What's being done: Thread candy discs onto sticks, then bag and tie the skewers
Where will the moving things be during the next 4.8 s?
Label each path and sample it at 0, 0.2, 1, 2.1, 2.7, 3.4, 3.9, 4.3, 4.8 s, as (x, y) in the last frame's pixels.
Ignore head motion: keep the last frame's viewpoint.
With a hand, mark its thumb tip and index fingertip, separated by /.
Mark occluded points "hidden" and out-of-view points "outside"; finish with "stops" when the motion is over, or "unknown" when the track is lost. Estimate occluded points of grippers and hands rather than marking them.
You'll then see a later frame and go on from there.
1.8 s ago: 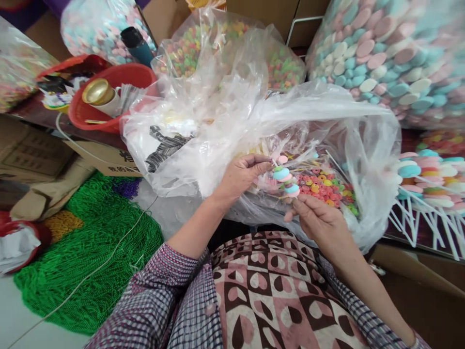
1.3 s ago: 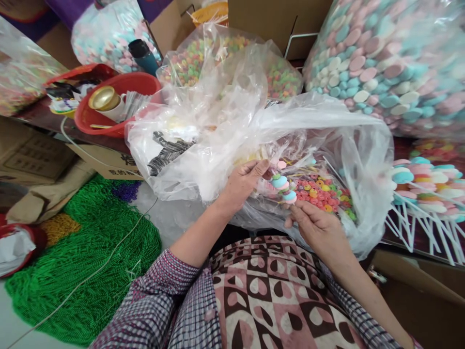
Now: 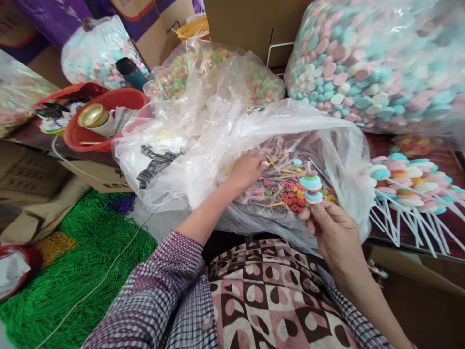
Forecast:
candy skewer with blue discs: (312, 191) (309, 191) (296, 195) (274, 154) (272, 153) (272, 159) (272, 164) (274, 164) (269, 196)
pink candy disc: (264, 165) (257, 156) hidden (251, 165) (259, 171) (263, 174) (264, 180) (265, 181) (253, 170)
left hand: (265, 163)/(263, 165) (257, 155)/(256, 159) (253, 154)/(256, 153) (260, 167)/(260, 170) (258, 171)/(264, 158) (266, 176)/(276, 166) (265, 182)/(270, 175) (266, 184)/(271, 183) (253, 171)/(255, 170)
right hand: (311, 201)/(306, 208) (308, 202)/(304, 209) (298, 206)/(293, 212) (268, 171)/(266, 162) (265, 170)/(268, 168) (266, 173)/(270, 178) (264, 182)/(271, 183) (265, 182)/(267, 183) (279, 214)/(271, 214)

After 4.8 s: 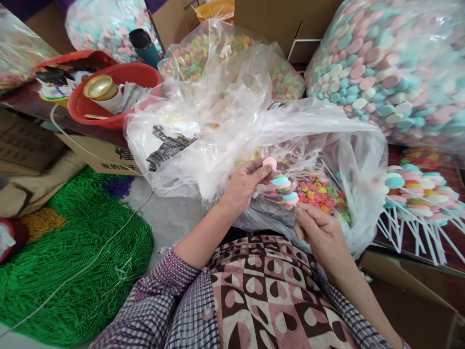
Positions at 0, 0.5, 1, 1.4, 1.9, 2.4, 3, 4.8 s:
candy skewer with blue discs: (286, 191) (288, 191) (279, 190) (284, 188) (428, 184) (434, 181) stops
pink candy disc: (270, 164) (274, 167) (270, 166) (271, 170) (413, 154) (433, 166) stops
large translucent plastic bag of supplies: (302, 171) (302, 171) (302, 171) (302, 171) (302, 171) (302, 171) (291, 177) (290, 172)
left hand: (274, 164)/(272, 164) (278, 168)/(277, 165) (269, 158)/(273, 164) (282, 165)/(278, 170) (280, 164)/(275, 157) (264, 168)/(265, 166) (274, 166)/(276, 155) (239, 134)/(258, 120)
right hand: (295, 209)/(284, 209) (298, 210)/(288, 212) (284, 204)/(274, 207) (297, 198)/(284, 207) (435, 218)/(413, 218) outside/(447, 213) (367, 174)/(355, 175) (282, 143)/(270, 141)

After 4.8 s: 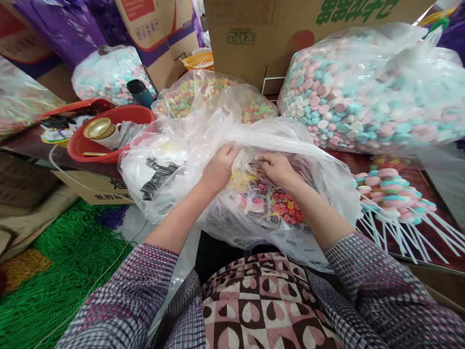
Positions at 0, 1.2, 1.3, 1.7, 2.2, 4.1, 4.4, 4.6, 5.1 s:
left hand: (226, 159)/(240, 145) (258, 176)/(262, 171) (250, 177)/(254, 173) (240, 175)/(246, 175) (245, 195)/(250, 192) unknown

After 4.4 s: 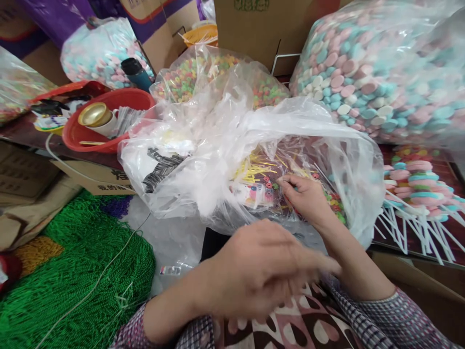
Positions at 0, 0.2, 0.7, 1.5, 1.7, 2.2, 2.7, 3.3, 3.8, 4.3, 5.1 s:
small blue candy piece: hidden hidden hidden hidden hidden (291, 195) (286, 205) hidden hidden hidden hidden
right hand: (280, 181)/(276, 185) (270, 184)/(270, 183) (294, 184)/(296, 184) (291, 186)/(290, 180) (275, 193)/(271, 189) (274, 194)/(276, 195) (267, 200)/(265, 198) (246, 198)/(232, 194) (221, 139)/(203, 136) (217, 122)/(219, 124) (208, 123)/(196, 118)

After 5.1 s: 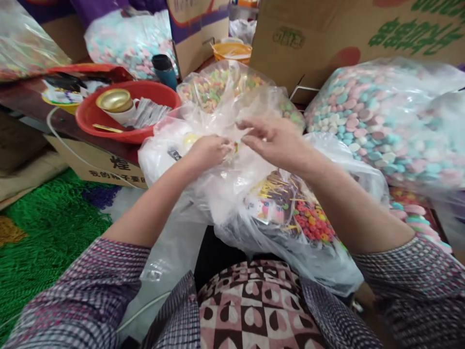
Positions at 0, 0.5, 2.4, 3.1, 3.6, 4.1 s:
large translucent plastic bag of supplies: (294, 208) (307, 201) (303, 150) (257, 185) (245, 182) (254, 180)
right hand: (247, 136)/(235, 129) (297, 214)/(286, 212) (443, 166)/outside (374, 191)/(359, 180) (292, 170)/(289, 163) (316, 154)/(308, 152)

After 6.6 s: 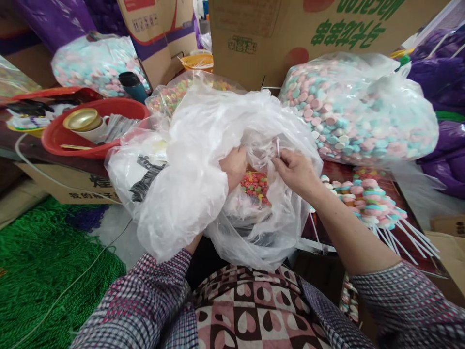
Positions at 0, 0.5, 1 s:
large translucent plastic bag of supplies: (240, 179) (240, 187) (237, 162)
bare white stick: (278, 148) (396, 158) (325, 211)
left hand: (244, 157)/(247, 158) (286, 190)/(272, 184) (251, 150)/(253, 149)
right hand: (276, 157)/(274, 163) (404, 141)/(377, 141) (323, 189)/(316, 190)

